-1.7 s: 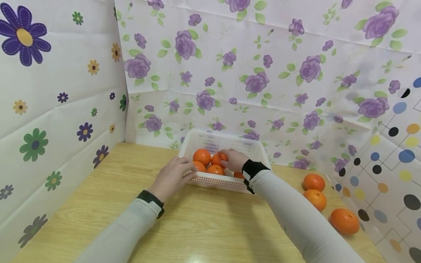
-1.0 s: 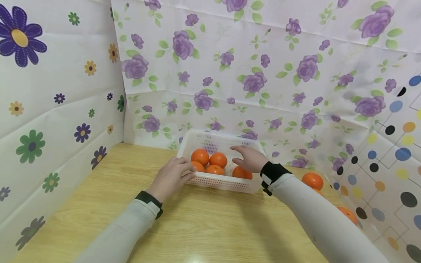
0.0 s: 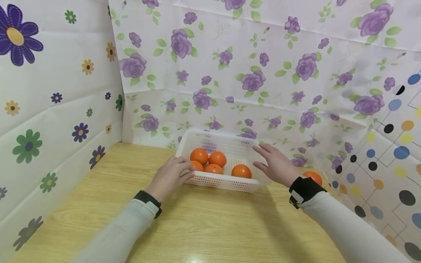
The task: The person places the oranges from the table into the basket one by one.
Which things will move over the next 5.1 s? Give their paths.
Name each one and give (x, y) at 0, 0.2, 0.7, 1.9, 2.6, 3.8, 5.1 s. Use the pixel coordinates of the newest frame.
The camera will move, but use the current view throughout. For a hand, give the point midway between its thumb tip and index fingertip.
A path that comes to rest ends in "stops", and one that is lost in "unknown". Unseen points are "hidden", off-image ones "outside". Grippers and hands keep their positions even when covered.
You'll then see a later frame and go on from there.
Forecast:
right hand: (251, 155) (254, 156) (263, 159) (280, 164) (287, 170) (290, 182) (295, 190)

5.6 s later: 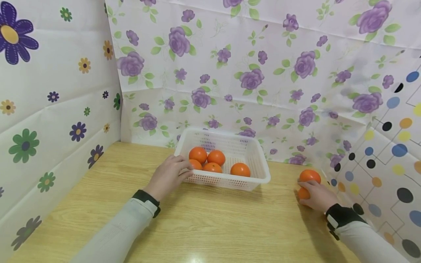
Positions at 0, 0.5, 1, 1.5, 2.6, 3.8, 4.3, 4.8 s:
small yellowish orange: (308, 197) (308, 196) (307, 194) (304, 185) (278, 161) (250, 153) (244, 153) (239, 152)
right hand: (295, 191) (294, 191) (294, 190) (291, 182) (267, 159) (241, 152) (235, 152) (230, 152)

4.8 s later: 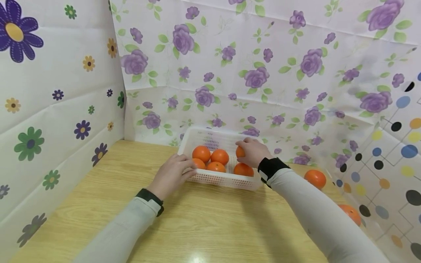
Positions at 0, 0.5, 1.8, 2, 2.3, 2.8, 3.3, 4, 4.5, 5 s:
small yellowish orange: (243, 152) (239, 154) (236, 159) (236, 157) (236, 156) (240, 157) stops
left hand: (195, 171) (195, 171) (195, 171) (195, 170) (195, 170) (199, 169) (205, 169) stops
right hand: (234, 151) (231, 152) (232, 155) (232, 155) (232, 153) (241, 154) (262, 159) (297, 170) (316, 176) (322, 185)

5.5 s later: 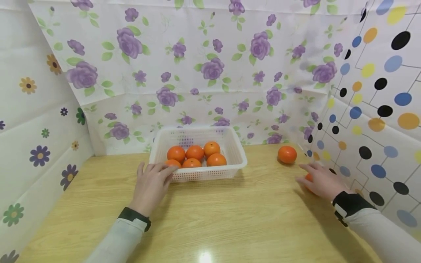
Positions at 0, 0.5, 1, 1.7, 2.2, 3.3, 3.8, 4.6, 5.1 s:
orange: (314, 183) (314, 183) (314, 183) (308, 178) (291, 162) (239, 143) (227, 144) (220, 148) (219, 152)
right hand: (293, 172) (297, 176) (300, 179) (294, 174) (279, 160) (230, 143) (219, 146) (214, 148) (215, 150)

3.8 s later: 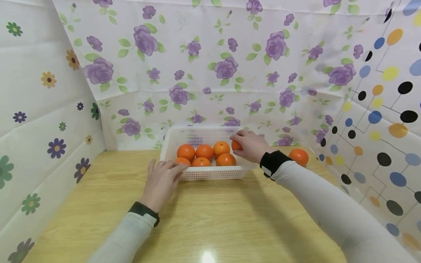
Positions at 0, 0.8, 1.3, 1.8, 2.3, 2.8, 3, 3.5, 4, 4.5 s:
orange: (239, 145) (230, 148) (229, 152) (231, 154) stops
right hand: (230, 146) (225, 148) (225, 150) (229, 149) (239, 142) (256, 141) (264, 143) (274, 146) (281, 149) (284, 152)

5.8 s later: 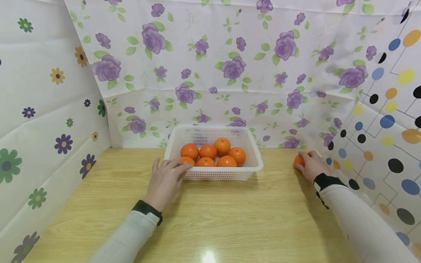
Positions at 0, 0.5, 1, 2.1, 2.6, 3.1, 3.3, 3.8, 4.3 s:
orange: (303, 161) (303, 161) (303, 162) (285, 150) (268, 143) (249, 151) (245, 155) (243, 158) (241, 157)
right hand: (292, 158) (292, 159) (292, 161) (276, 148) (261, 142) (242, 151) (238, 156) stops

